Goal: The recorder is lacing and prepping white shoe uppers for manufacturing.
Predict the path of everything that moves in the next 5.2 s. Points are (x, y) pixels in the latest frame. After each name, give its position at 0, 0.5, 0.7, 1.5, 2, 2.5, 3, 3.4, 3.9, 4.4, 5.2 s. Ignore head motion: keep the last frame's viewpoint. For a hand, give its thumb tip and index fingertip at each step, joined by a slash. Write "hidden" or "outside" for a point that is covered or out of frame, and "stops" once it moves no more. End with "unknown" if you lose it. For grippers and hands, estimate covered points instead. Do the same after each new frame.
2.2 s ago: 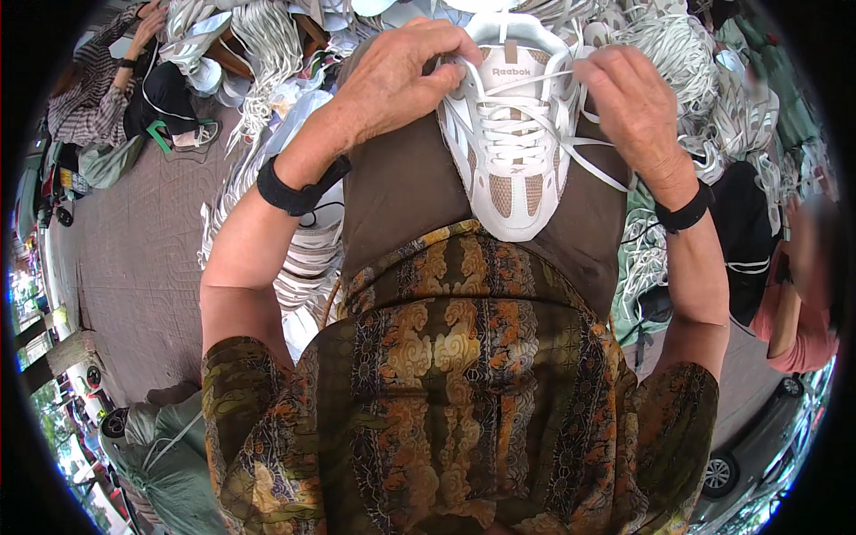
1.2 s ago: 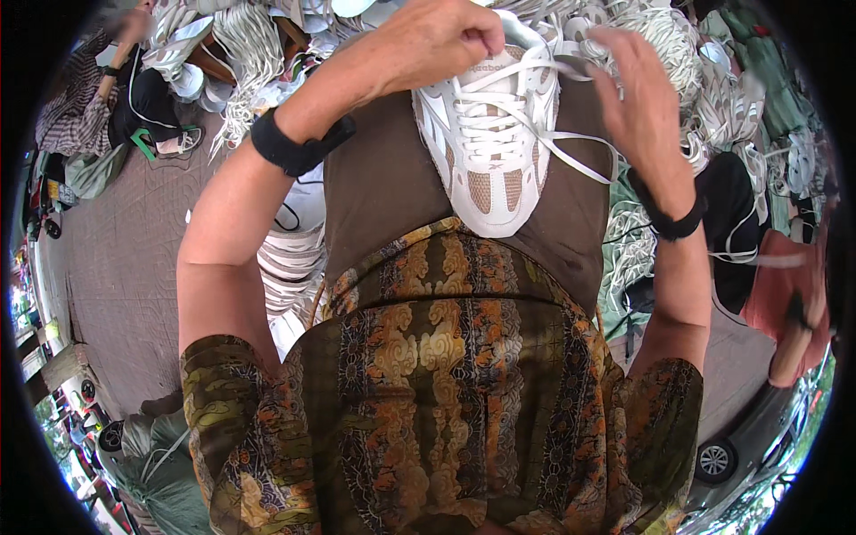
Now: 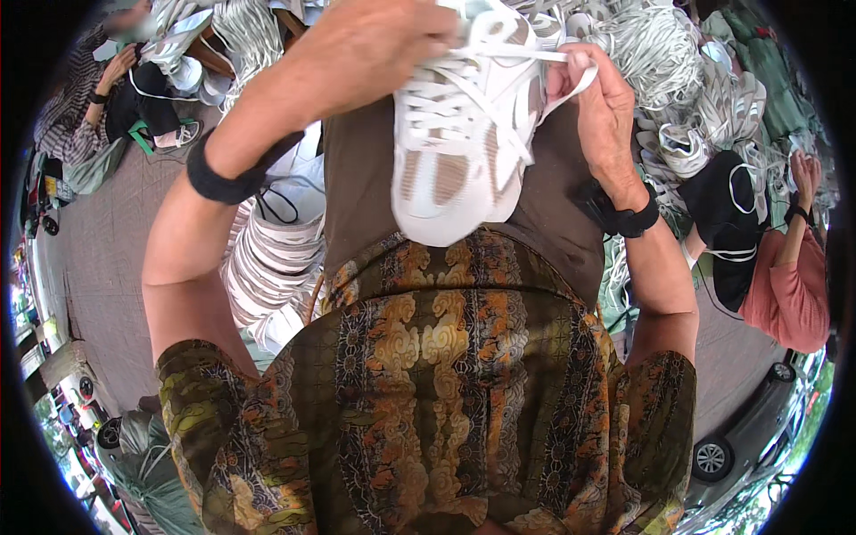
white and tan laced shoe upper: (461, 123) (467, 117) (474, 119) (471, 120) (474, 117) (481, 119) (484, 120) (482, 121) (479, 123) (483, 121) (481, 129)
white flat shoelace: (461, 83) (469, 84) (473, 86) (467, 80) (473, 80) (480, 82) (481, 85) (475, 87) (478, 86) (482, 94) (490, 106)
left hand: (436, 44)/(423, 44) (403, 33)/(401, 48) (325, 19)/(325, 23) (216, 88)/(222, 96) (226, 92)/(231, 102) (243, 99)/(248, 111) (216, 102)/(226, 107) (127, 125)/(137, 127) (168, 113)/(180, 107) (421, 107)/(442, 85) (451, 106)/(463, 91)
right hand: (568, 56)/(548, 55) (545, 33)/(521, 46) (570, 35)/(539, 47) (568, 65)/(544, 66) (583, 88)/(577, 92) (586, 65)/(571, 60) (581, 65)/(554, 62) (543, 81)/(536, 80) (524, 96)/(521, 84) (552, 102)/(538, 76) (529, 115)/(527, 98)

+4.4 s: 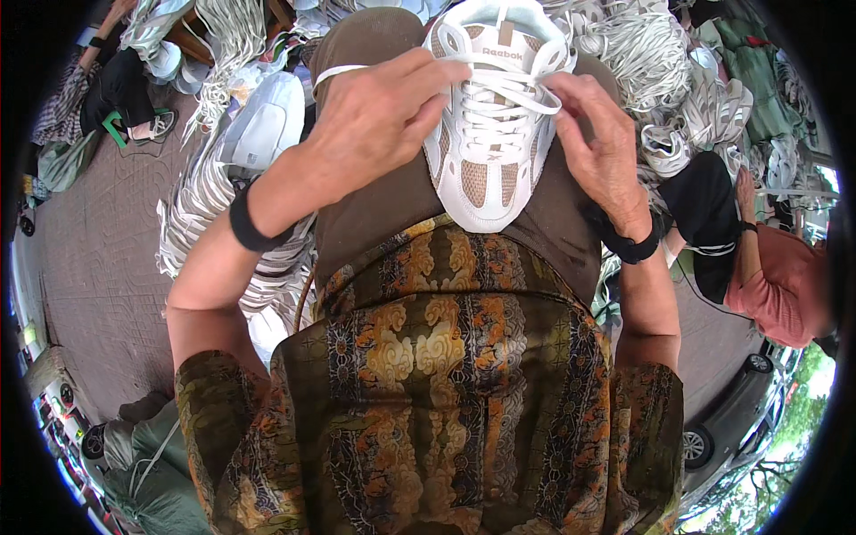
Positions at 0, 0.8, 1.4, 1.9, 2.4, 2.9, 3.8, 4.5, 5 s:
left hand: (437, 98)/(463, 77) (471, 101)/(486, 86) (463, 104)/(465, 93) (469, 112)/(477, 101) (394, 69)/(401, 39) (369, 38)/(373, 22) (200, 109)/(201, 106) (426, 36)/(450, 30) (441, 47)/(449, 43)
right hand: (567, 105)/(558, 78) (542, 116)/(542, 99) (553, 129)/(554, 108) (545, 138)/(551, 129) (566, 95)/(569, 73) (574, 88)/(580, 77) (690, 175)/(688, 172) (554, 76)/(552, 74) (553, 69)/(555, 60)

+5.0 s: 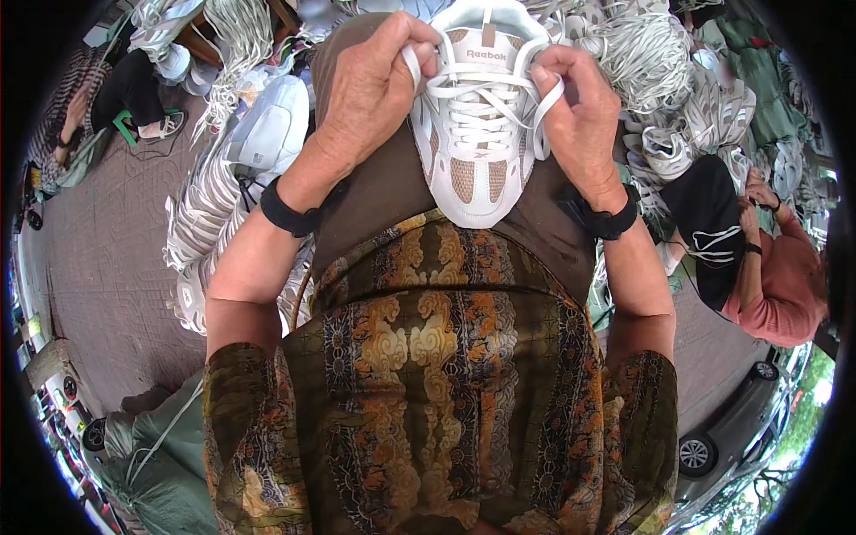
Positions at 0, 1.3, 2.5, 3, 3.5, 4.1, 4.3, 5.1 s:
left hand: (428, 50)/(436, 46) (440, 61)/(437, 51) (442, 89)/(438, 79) (437, 84)/(441, 73) (426, 82)/(435, 72) (427, 51)/(425, 48) (443, 68)/(425, 75) (438, 72)/(417, 87)
right hand: (539, 68)/(542, 59) (568, 67)/(564, 51) (642, 77)/(644, 71) (532, 58)/(529, 40) (553, 38)/(537, 50) (617, 23)/(605, 21) (574, 59)/(577, 32) (554, 40)/(569, 60)

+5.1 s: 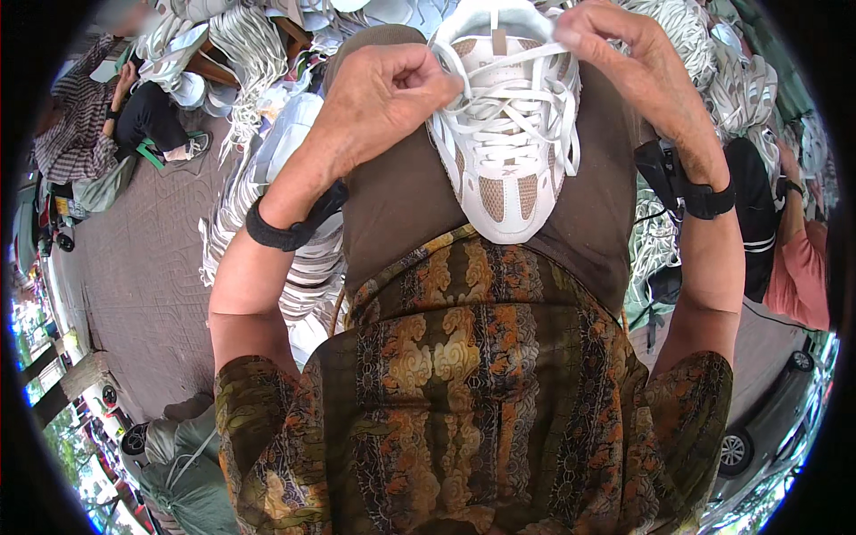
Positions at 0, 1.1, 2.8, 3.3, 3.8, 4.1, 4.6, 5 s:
white and tan laced shoe upper: (506, 123) (502, 127) (473, 129) (475, 118) (414, 37) outside outside outside
white flat shoelace: (508, 102) (505, 105) (451, 76) (442, 63) outside hidden hidden hidden
left hand: (446, 86)/(426, 105) (517, 74)/(530, 87) (311, 77)/(320, 67) (418, 163)/(395, 94) (367, 45)/(357, 18) outside outside/(351, 2) (332, 12)/(323, 7)
right hand: (562, 39)/(583, 59) (549, 78)/(556, 84) (553, 74)/(549, 70) (564, 113)/(551, 53) outside outside outside (566, 43)/outside

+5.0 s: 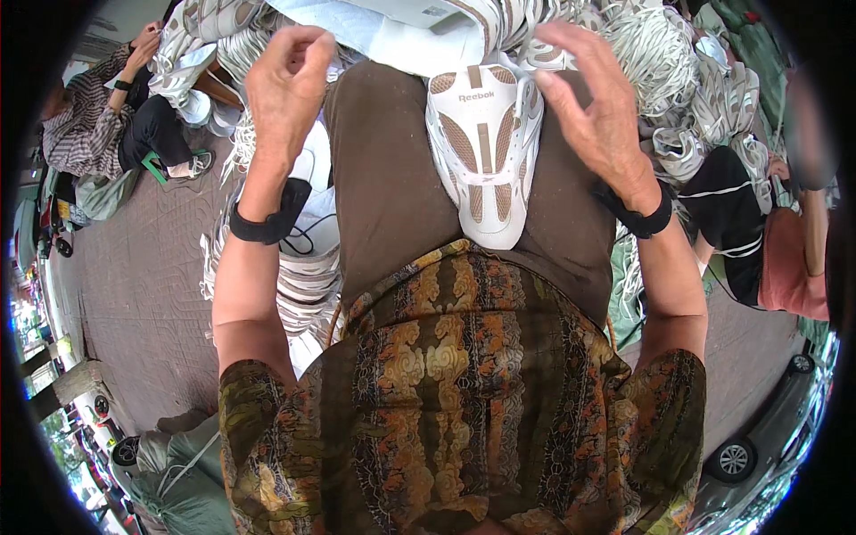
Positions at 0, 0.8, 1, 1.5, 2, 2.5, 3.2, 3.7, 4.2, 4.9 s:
white flat shoelace: hidden hidden hidden hidden (601, 213) (664, 238) (463, 208) (382, 125) (398, 225) (458, 257)
left hand: (335, 45)/(328, 40) (442, 100)/(440, 79) (426, 99)/(425, 75) (392, 91)/(379, 66) (424, 129)/(420, 119) (584, 244)/(630, 212) (323, 159)/(352, 162) (92, 252)/(98, 234) (90, 306)/(93, 294) (309, 191)/(314, 166)
right hand: (538, 72)/(541, 28) (623, 127)/(616, 120) (620, 206)/(617, 201) (608, 257)/(608, 257) (585, 215)/(584, 218) (618, 243)/(622, 243) (578, 281)/(572, 278) (704, 162)/(699, 142) (711, 204)/(711, 198) (579, 170)/(567, 157)

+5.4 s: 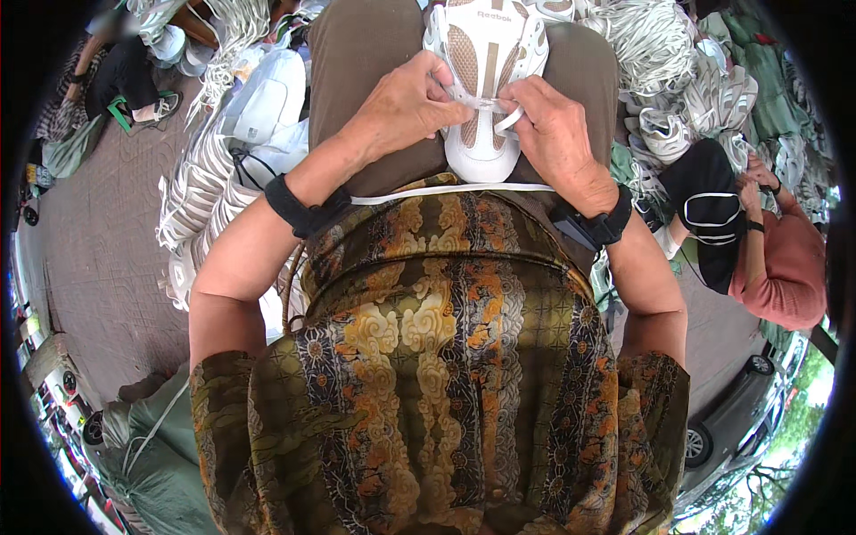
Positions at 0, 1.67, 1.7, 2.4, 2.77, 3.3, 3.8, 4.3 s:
white and tan unlaced shoe upper: (484, 83) (480, 64) (479, 63) (484, 62) (482, 59) (472, 52) stops
white flat shoelace: (441, 190) (429, 186) (428, 185) (410, 179) (409, 182) (402, 178) (392, 167) (392, 165)
left hand: (472, 110)/(448, 89) (467, 111)/(443, 82) (465, 109)/(442, 81) (450, 96)/(451, 94) (455, 98)/(451, 95) (443, 91)/(440, 90) stops
right hand: (512, 102)/(511, 97) (484, 117)/(485, 102) (482, 118)/(483, 102) (474, 110)/(481, 94) (468, 106)/(473, 89) (458, 108)/(462, 97) (451, 91)/(458, 91) (442, 94)/(447, 84)

